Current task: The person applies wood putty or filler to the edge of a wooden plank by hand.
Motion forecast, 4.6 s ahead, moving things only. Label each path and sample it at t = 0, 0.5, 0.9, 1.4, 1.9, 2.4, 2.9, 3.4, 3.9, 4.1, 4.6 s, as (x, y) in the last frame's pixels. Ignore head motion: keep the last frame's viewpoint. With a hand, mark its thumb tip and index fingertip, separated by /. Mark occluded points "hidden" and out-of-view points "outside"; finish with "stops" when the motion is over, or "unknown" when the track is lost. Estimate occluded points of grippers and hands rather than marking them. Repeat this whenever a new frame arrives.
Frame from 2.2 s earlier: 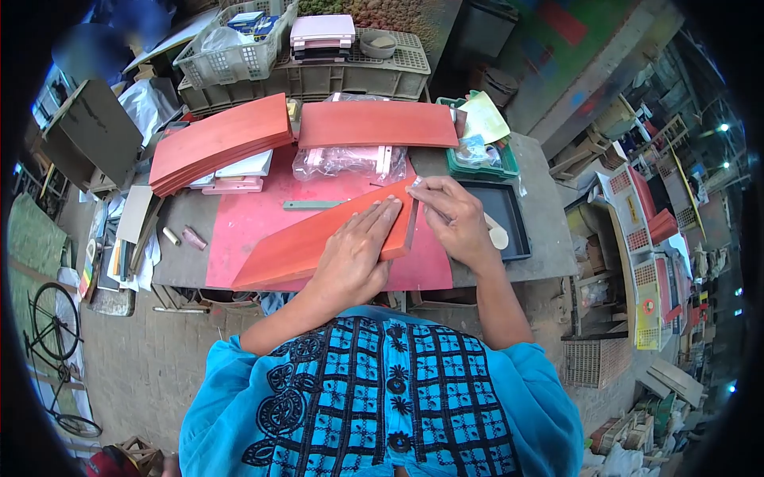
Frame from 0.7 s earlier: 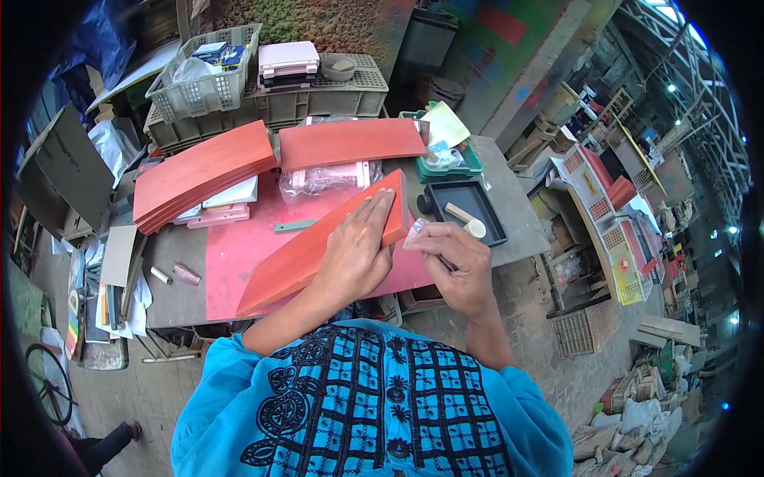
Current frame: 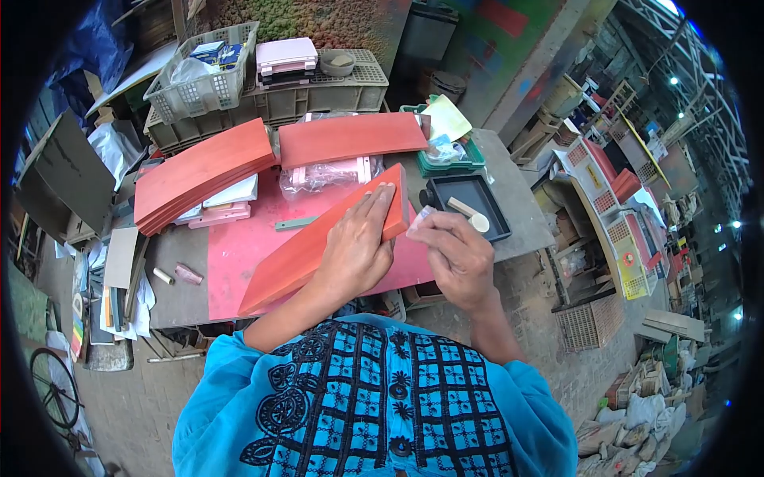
red wooden plank: (322, 241) (322, 242) (322, 240) (318, 244) (312, 240) (317, 234) (308, 220) (238, 227) (202, 238) (196, 242) (191, 245)
small folded piece of pinkish-white sandpaper: (421, 221) (412, 223) (422, 219) (406, 226) (393, 168) (387, 182) (371, 214) (233, 239) (221, 192) (209, 196) (252, 144)
left hand: (384, 239)/(385, 187) (384, 239)/(384, 187) (378, 237)/(380, 184) (373, 243)/(378, 189) (356, 253)/(359, 198) (356, 244)/(358, 189) (332, 237)/(329, 177) (251, 259)/(238, 189) (214, 273)/(198, 207) (208, 280)/(194, 219) (196, 287)/(187, 234)
right hand: (429, 244)/(414, 231) (421, 248)/(408, 235) (428, 245)/(415, 231) (421, 248)/(406, 238) (400, 181)/(389, 164) (396, 202)/(379, 186) (390, 241)/(367, 228) (254, 273)/(219, 263) (239, 230)/(207, 205) (230, 234)/(193, 214) (261, 178)/(236, 148)

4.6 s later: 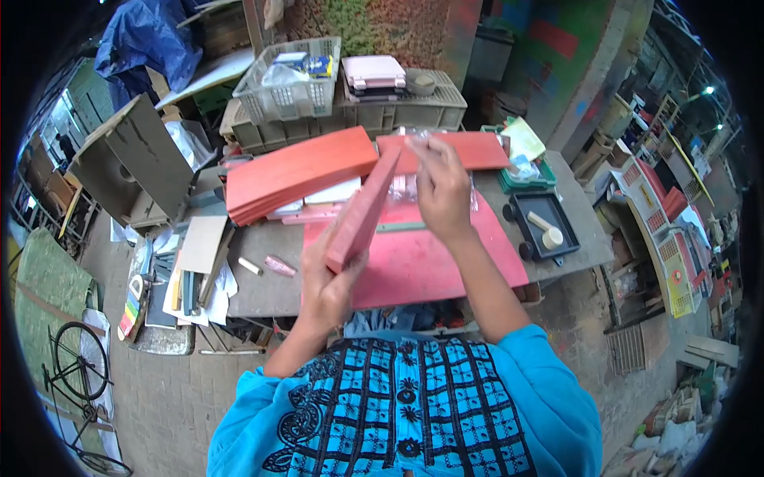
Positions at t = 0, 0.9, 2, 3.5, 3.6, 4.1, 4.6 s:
red wooden plank: (362, 217) (363, 255) (481, 314) (498, 323) (498, 322) (494, 333) (488, 330)
small folded piece of pinkish-white sandpaper: (418, 141) (388, 204) (543, 325) (539, 360) (539, 358) (529, 368) (521, 357)
left hand: (363, 256)/(354, 208) (322, 289)/(327, 260) (486, 366)/(504, 306) (494, 380)/(515, 324) (493, 381)/(514, 325) (482, 385)/(507, 331) (475, 386)/(497, 333)
right hand: (420, 171)/(406, 141) (408, 241)/(396, 222) (534, 343)/(538, 338) (543, 367)/(542, 363) (545, 370)/(543, 367) (535, 373)/(531, 372) (521, 367)/(520, 361)

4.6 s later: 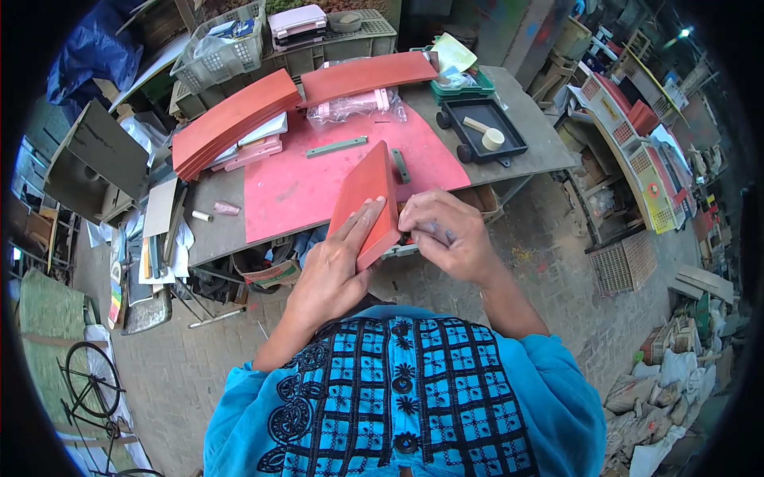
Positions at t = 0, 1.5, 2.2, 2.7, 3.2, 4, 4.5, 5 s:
red wooden plank: (366, 197) (382, 193) (393, 191) (396, 186) (385, 189) (368, 194) (342, 195) (291, 194)
small folded piece of pinkish-white sandpaper: (408, 223) (429, 217) (420, 199) (425, 194) (413, 212) (391, 210) (354, 204) (296, 201)
left hand: (369, 264)/(378, 199) (386, 264)/(395, 197) (394, 263)/(398, 199) (395, 257)/(396, 194) (383, 258)/(385, 195) (363, 264)/(370, 201) (333, 268)/(341, 199) (272, 261)/(281, 198)
right hand: (417, 237)/(405, 225) (441, 243)/(432, 234) (428, 224)/(421, 210) (436, 223)/(426, 214) (428, 236)/(419, 226) (406, 240)/(393, 231) (370, 228)/(351, 215) (309, 224)/(291, 211)

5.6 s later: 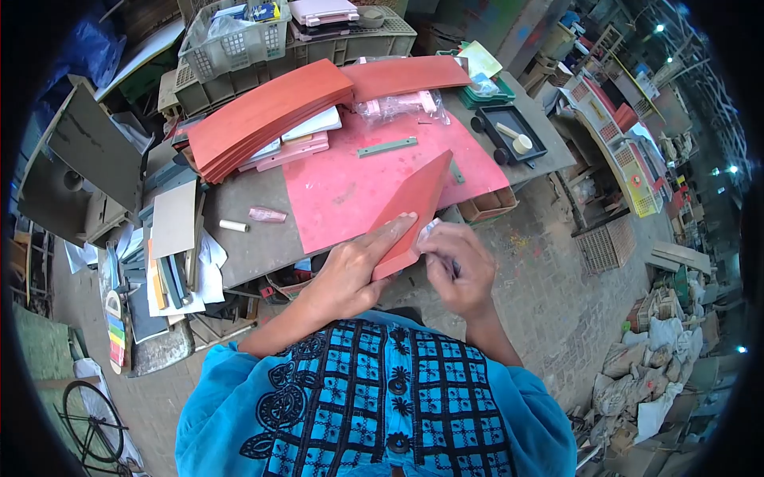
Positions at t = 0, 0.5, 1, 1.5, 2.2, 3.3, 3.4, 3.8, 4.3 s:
red wooden plank: (409, 210) (398, 210) (407, 211) (411, 214) (423, 211) (407, 200) (402, 203) (392, 208) (382, 197)
small folded piece of pinkish-white sandpaper: (427, 231) (406, 237) (429, 219) (420, 241) (434, 232) (417, 207) (423, 196) (413, 201) (413, 186)
left hand: (382, 279)/(409, 213) (372, 279)/(392, 219) (383, 279)/(402, 222) (387, 280)/(406, 223) (392, 274)/(413, 215) (370, 271)/(391, 213) (368, 272)/(389, 213) (363, 272)/(382, 216) (360, 254)/(363, 201)
right hand: (434, 249)/(425, 235) (414, 259)/(401, 245) (432, 240)/(423, 223) (425, 269)/(412, 254) (437, 260)/(427, 243) (422, 228)/(410, 214) (426, 217)/(414, 202) (417, 231)/(403, 208) (412, 207)/(405, 181)

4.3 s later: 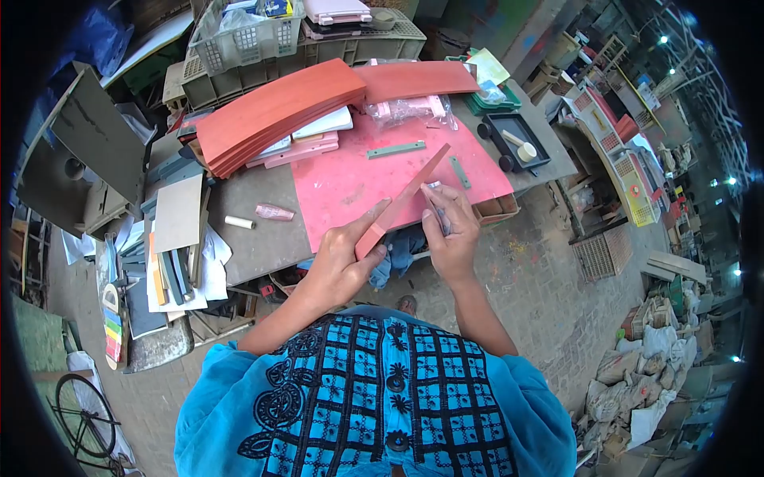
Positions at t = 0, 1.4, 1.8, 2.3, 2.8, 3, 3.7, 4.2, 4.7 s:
red wooden plank: (403, 199) (400, 197) (399, 201) (400, 207) (403, 206) (404, 205) (398, 206) (401, 200) (428, 197)
small folded piece of pinkish-white sandpaper: (433, 190) (371, 211) (385, 217) (403, 210) (418, 205) (431, 195) (418, 205) (427, 196) (458, 178)
left hand: (380, 254)/(384, 202) (366, 257)/(374, 211) (366, 260)/(378, 206) (368, 266)/(387, 216) (367, 268)/(388, 216) (365, 267)/(388, 216) (353, 269)/(378, 217) (355, 262)/(383, 212) (388, 263)/(407, 211)
right hand: (431, 211)/(427, 184) (396, 242)/(371, 224) (403, 256)/(373, 235) (415, 245)/(392, 222) (423, 226)/(409, 209) (437, 214)/(426, 199) (421, 222)/(413, 210) (431, 210)/(422, 194) (460, 197)/(455, 180)

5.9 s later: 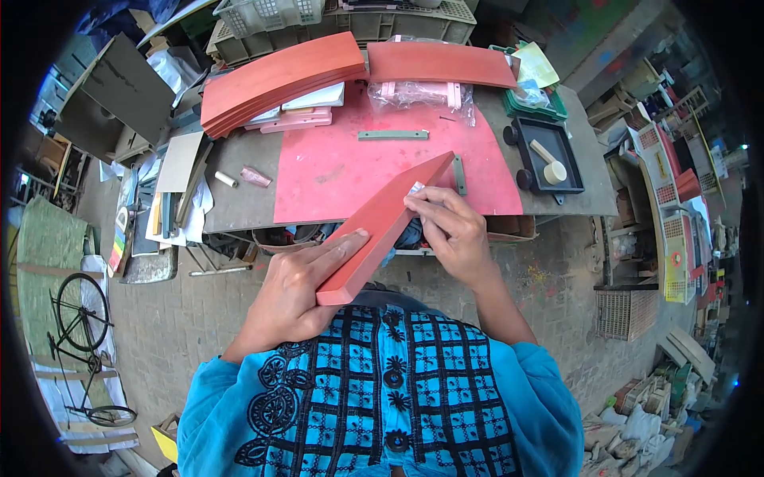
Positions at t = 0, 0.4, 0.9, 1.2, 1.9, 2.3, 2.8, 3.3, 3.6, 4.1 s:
red wooden plank: (382, 221) (386, 213) (386, 190) (369, 196) (381, 190) (387, 202) (379, 206) (367, 213) stops
small folded piece of pinkish-white sandpaper: (417, 191) (441, 164) (450, 136) (382, 170) (441, 133) (436, 157) (443, 183) (429, 186) (419, 189) (416, 187)
left hand: (339, 297)/(360, 234) (346, 296)/(356, 237) (344, 282)/(333, 217) (325, 269)/(299, 242) (329, 283)/(317, 245) (342, 298)/(337, 228) (332, 288)/(348, 227) (334, 290)/(349, 232) (326, 296)/(345, 237) (328, 293)/(344, 226)
right hand: (429, 219)/(411, 201) (449, 183)/(436, 167) (452, 156)/(446, 138) (391, 205)/(378, 177) (442, 146)/(440, 131) (437, 173)/(434, 161) (438, 192)/(435, 177) (429, 203)/(423, 189) (421, 205)/(413, 192) (414, 209)/(405, 190)

